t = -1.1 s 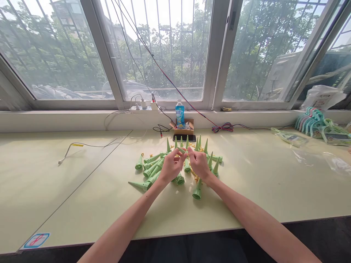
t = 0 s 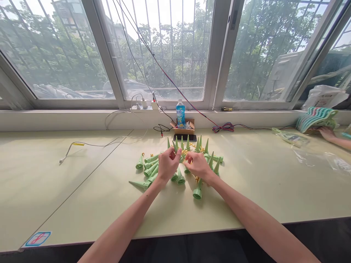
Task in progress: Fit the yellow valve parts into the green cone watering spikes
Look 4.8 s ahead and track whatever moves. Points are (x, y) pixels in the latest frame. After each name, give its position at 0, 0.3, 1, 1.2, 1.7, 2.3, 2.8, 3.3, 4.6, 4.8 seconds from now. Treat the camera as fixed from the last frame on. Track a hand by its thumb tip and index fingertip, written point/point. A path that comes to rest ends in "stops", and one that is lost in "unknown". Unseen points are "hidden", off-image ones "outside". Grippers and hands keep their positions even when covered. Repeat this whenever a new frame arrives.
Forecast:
green cone watering spike: (173, 154) (173, 155) (177, 157) stops
left hand: (182, 150)/(173, 160) (183, 151)/(173, 160) (187, 155)/(177, 163) (188, 158)/(180, 165) (186, 160)/(181, 166) (188, 157)/(181, 164) (188, 154)/(183, 160) (189, 155)/(185, 160) stops
right hand: (186, 162)/(186, 163) (187, 166)/(186, 166) (191, 158)/(193, 160) (191, 154)/(192, 158) (193, 156)/(188, 155) (192, 160)/(186, 155) (192, 160)/(185, 158) (192, 160)/(187, 162) (192, 159)/(188, 162) (192, 157)/(188, 159)

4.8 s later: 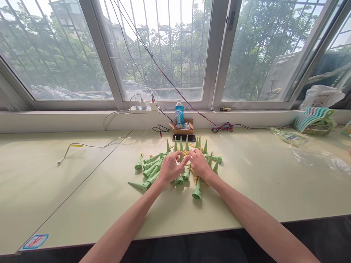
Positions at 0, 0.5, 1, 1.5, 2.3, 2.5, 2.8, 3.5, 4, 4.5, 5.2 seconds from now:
green cone watering spike: (178, 159) (179, 160) (179, 159) (178, 158) (178, 158) (178, 157) (178, 158) (179, 160) (171, 155) stops
left hand: (188, 158)/(184, 160) (186, 161)/(184, 158) (185, 159)/(183, 160) (184, 157)/(183, 161) (185, 157)/(184, 160) (184, 157)/(184, 160) (185, 158)/(183, 161) (184, 160)/(180, 166) (176, 150)/(172, 159) stops
right hand: (192, 157)/(188, 160) (188, 153)/(188, 156) (186, 154)/(187, 159) (185, 152)/(187, 160) (187, 151)/(190, 158) (189, 150)/(190, 158) (189, 149)/(190, 156) (188, 149)/(191, 159) (186, 152)/(186, 156) (185, 153)/(185, 158) (182, 157)/(182, 161)

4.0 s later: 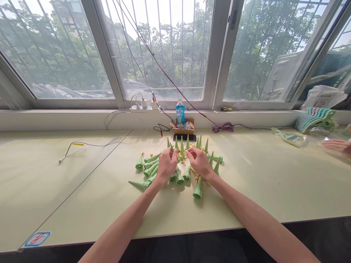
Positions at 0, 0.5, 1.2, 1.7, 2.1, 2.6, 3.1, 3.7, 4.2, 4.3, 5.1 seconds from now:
small yellow valve part: (186, 151) (185, 152) (182, 157) (180, 158) (180, 158) (180, 159) (180, 158) (181, 158) (183, 155) stops
right hand: (187, 151)/(187, 156) (186, 153)/(185, 158) (183, 156)/(182, 160) (181, 160)/(181, 160) (181, 159)/(182, 161) (181, 159)/(182, 163) (181, 159)/(182, 163) (182, 157)/(188, 166) (184, 154)/(190, 164) (184, 154)/(189, 164) (184, 153)/(186, 159)

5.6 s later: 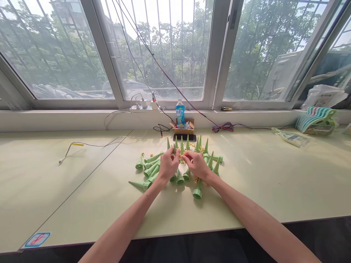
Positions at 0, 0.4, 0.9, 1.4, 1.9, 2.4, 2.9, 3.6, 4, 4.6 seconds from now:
green cone watering spike: (173, 154) (174, 155) (173, 155) (173, 156) (172, 156) (173, 155) (176, 153) (180, 155) (182, 156) (180, 153)
small yellow valve part: (182, 156) (182, 156) (181, 158) (181, 157) (181, 158) (182, 156) (185, 152) stops
right hand: (183, 156)/(185, 162) (183, 155)/(188, 164) (182, 159)/(182, 161) (182, 156)/(188, 166) (183, 158)/(183, 162) (183, 157)/(183, 158) (188, 154)/(187, 158) (189, 155)/(188, 155) (188, 155)/(189, 158) (187, 157)/(186, 156)

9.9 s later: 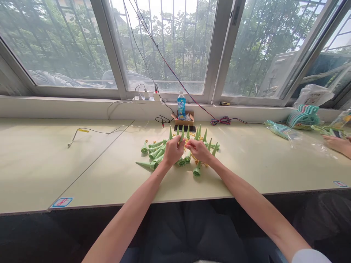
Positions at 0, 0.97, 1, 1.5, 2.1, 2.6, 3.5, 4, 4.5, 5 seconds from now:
green cone watering spike: (180, 141) (181, 139) (180, 139) (183, 142) (197, 135) (195, 136) (163, 133) (164, 136) stops
left hand: (185, 140)/(182, 146) (185, 139)/(181, 146) (185, 139)/(181, 146) (189, 142)/(190, 142) (184, 141)/(185, 143) (186, 146)/(187, 149) (189, 153)/(187, 160) (189, 153)/(187, 160) (200, 164)/(197, 163) (201, 173)/(196, 173)
right hand: (186, 145)/(189, 150) (185, 143)/(187, 145) (185, 143)/(186, 144) (185, 144)/(186, 147) (194, 137)/(195, 139) (192, 139)/(193, 142) (162, 129)/(162, 132) (163, 129)/(164, 134) (164, 128)/(164, 129) (178, 139)/(180, 145)

